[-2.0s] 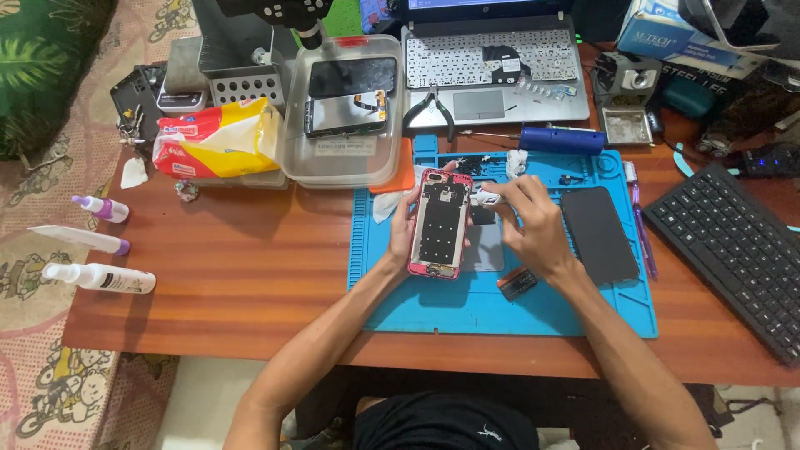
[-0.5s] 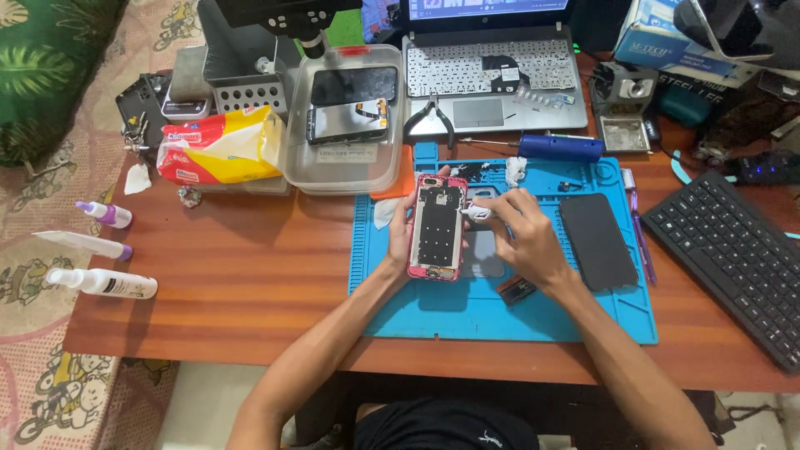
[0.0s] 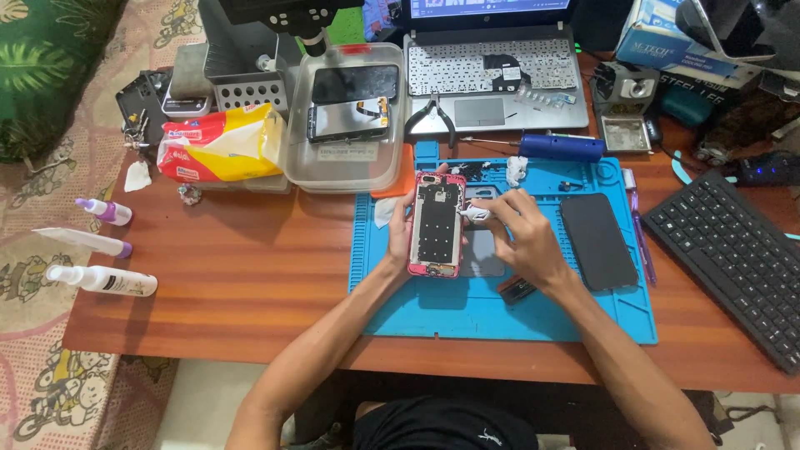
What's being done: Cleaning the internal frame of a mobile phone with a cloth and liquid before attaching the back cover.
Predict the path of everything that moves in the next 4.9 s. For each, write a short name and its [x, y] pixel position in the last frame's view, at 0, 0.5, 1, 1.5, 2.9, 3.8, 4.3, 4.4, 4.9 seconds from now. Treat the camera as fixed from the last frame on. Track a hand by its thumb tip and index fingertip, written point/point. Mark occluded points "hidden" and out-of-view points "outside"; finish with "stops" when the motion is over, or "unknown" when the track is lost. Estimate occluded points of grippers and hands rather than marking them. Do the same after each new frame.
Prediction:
red phone body with exposed frame: [436, 226] [434, 224] [433, 221] [431, 219] [423, 214] [418, 210] [419, 212] [420, 212] [428, 214]
small white glue bottle: [476, 214] [473, 216] [473, 219] [470, 222] [463, 231] [459, 238] [455, 243] [455, 245] [446, 253]
left hand: [411, 187]/[445, 164] [410, 184]/[448, 171] [405, 187]/[438, 164] [406, 176]/[446, 174] [394, 182]/[422, 154] [387, 181]/[414, 152] [389, 179]/[419, 155] [391, 180]/[419, 153] [398, 183]/[428, 159]
right hand: [480, 217]/[476, 211] [477, 219]/[476, 219] [475, 222]/[472, 217] [472, 225]/[468, 219] [467, 234]/[461, 229] [465, 243]/[458, 235] [460, 246]/[454, 240] [460, 245]/[454, 239] [453, 253]/[444, 248]

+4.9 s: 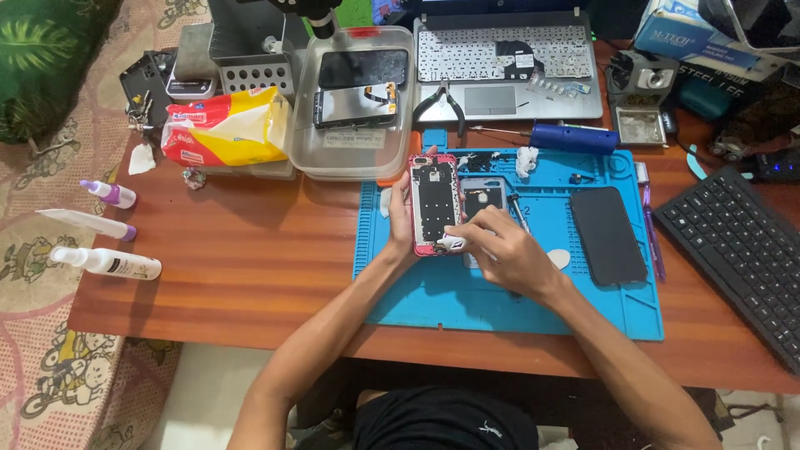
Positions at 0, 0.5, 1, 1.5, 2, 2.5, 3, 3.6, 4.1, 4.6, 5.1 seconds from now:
red phone body with exposed frame: [435, 204] [443, 207] [446, 210] [448, 212] [450, 211] [451, 213] [452, 215] [453, 218] stops
small white glue bottle: [452, 244] [447, 247] [445, 246] [447, 243] [450, 239] [451, 234] [454, 229] [457, 222] [460, 216] [463, 209] [465, 205]
left hand: [406, 171]/[436, 147] [412, 173]/[445, 151] [415, 172]/[450, 158] [420, 178]/[447, 152] [422, 179]/[452, 154] [423, 169]/[466, 166] [429, 180]/[469, 174] [434, 180]/[468, 162] [437, 180]/[474, 160] [439, 177]/[477, 164] [440, 181]/[478, 171]
right hand: [460, 243]/[451, 238] [455, 245]/[443, 243] [454, 244]/[444, 244] [455, 239]/[443, 238] [458, 235]/[448, 234] [458, 232]/[450, 230] [462, 228]/[454, 226] [463, 221]/[457, 218] [467, 215]/[459, 211] [471, 208]/[464, 207] [473, 204]/[468, 205]

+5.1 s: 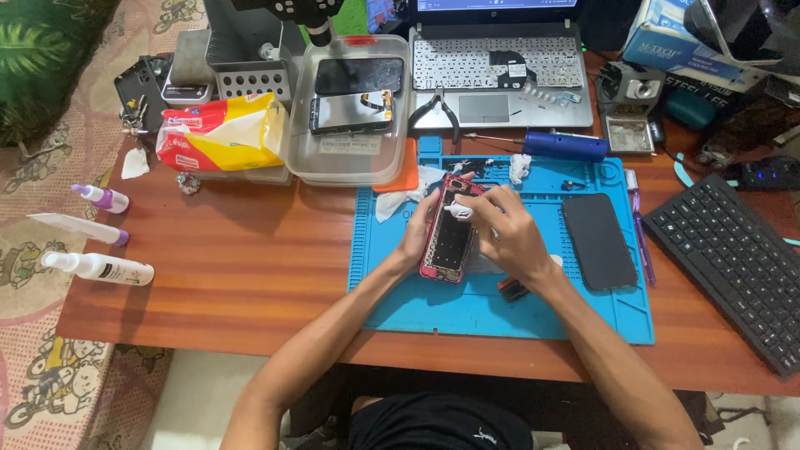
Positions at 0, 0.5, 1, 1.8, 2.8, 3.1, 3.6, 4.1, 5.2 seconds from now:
red phone body with exposed frame: [449, 230] [447, 228] [446, 225] [448, 227] [444, 223] [436, 214] [422, 204] [414, 199] [424, 206]
small white glue bottle: [460, 211] [475, 201] [522, 174] [495, 189] [513, 181] [512, 182] [482, 208] [468, 233] [446, 252]
left hand: [435, 187]/[472, 178] [432, 186]/[464, 173] [429, 184]/[464, 171] [433, 184]/[470, 173] [425, 181]/[462, 166] [408, 175]/[446, 157] [384, 168]/[429, 153] [380, 167]/[407, 138] [391, 175]/[419, 146]
right hand: [467, 211]/[463, 211] [481, 205]/[473, 194] [513, 181]/[520, 159] [494, 193]/[490, 181] [509, 185]/[508, 168] [504, 190]/[508, 169] [478, 218]/[477, 198] [465, 239]/[461, 226] [450, 253]/[441, 242]

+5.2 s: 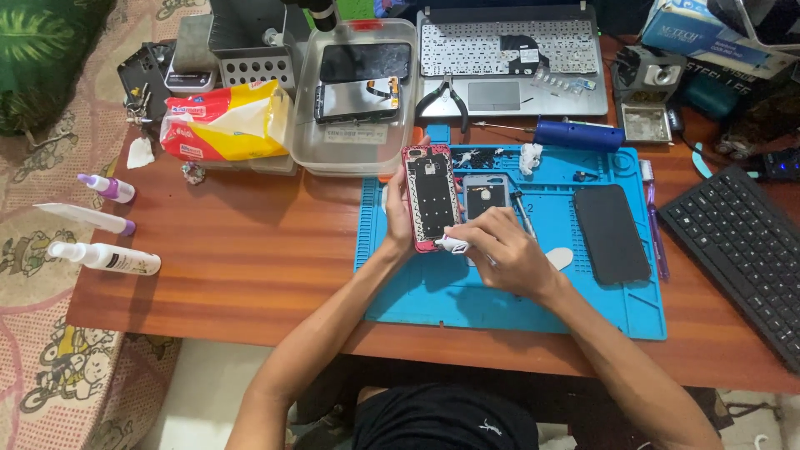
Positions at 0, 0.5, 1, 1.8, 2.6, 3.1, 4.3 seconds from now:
red phone body with exposed frame: [431, 198] [433, 197] [436, 202] [439, 202] [449, 215] [451, 219] [436, 204]
small white glue bottle: [454, 245] [448, 249] [444, 249] [499, 191] [534, 178] [539, 176] [543, 189]
left hand: [397, 165]/[427, 135] [399, 166]/[428, 135] [404, 165]/[433, 136] [408, 167]/[438, 139] [426, 176]/[462, 151] [431, 178]/[468, 155] [397, 164]/[444, 158]
right hand: [457, 245]/[449, 235] [453, 249]/[447, 243] [449, 250]/[441, 242] [494, 201]/[496, 182] [522, 184]/[541, 189] [530, 179]/[536, 160] [480, 224]/[517, 215]

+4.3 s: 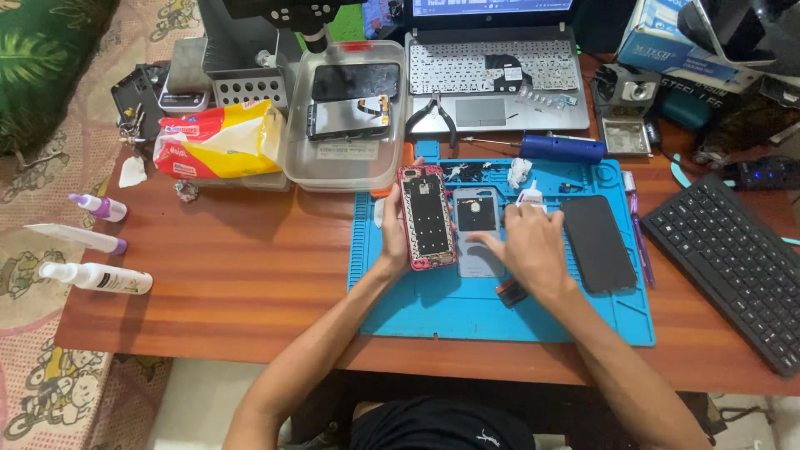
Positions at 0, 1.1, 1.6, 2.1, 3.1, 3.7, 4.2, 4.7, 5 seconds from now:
red phone body with exposed frame: [428, 217] [421, 203] [446, 208] [448, 214] [453, 220] [455, 222] [456, 218] [443, 211] [433, 211]
red phone back cover with grey inside: [478, 233] [516, 193] [508, 185] [465, 207] [470, 212] [467, 213] [463, 211] [445, 206] [432, 207]
left hand: [388, 179]/[435, 172] [388, 183]/[431, 176] [427, 193]/[437, 168] [441, 199]/[431, 154] [444, 205]/[441, 157] [447, 208]/[444, 161] [445, 205]/[442, 161] [425, 186]/[424, 157] [445, 194]/[438, 171]
right hand: [471, 236]/[507, 226] [542, 175]/[496, 174] [528, 180]/[508, 160] [456, 236]/[460, 190] [458, 240]/[456, 199] [457, 244]/[454, 202] [440, 276]/[449, 202] [446, 252]/[438, 222] [425, 260]/[420, 229]

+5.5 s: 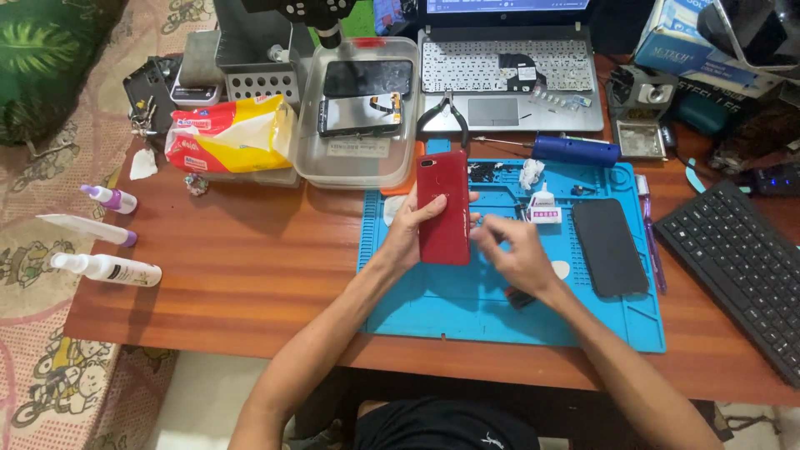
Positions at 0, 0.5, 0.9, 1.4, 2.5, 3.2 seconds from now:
red phone body with exposed frame: [442, 209] [443, 208] [444, 207] [444, 206] [477, 215] [470, 223]
red phone back cover with grey inside: [442, 207] [443, 207] [444, 206] [444, 205] [477, 212] [470, 221]
left hand: [448, 198]/[450, 172] [449, 198]/[448, 170] [451, 198]/[448, 170] [456, 200]/[448, 170] [478, 247]/[487, 186] [445, 214]/[471, 203]
right hand: [467, 233]/[481, 252] [456, 236]/[448, 252] [456, 232]/[448, 256] [457, 224]/[459, 261] [491, 242]/[468, 233] [491, 227]/[474, 223]

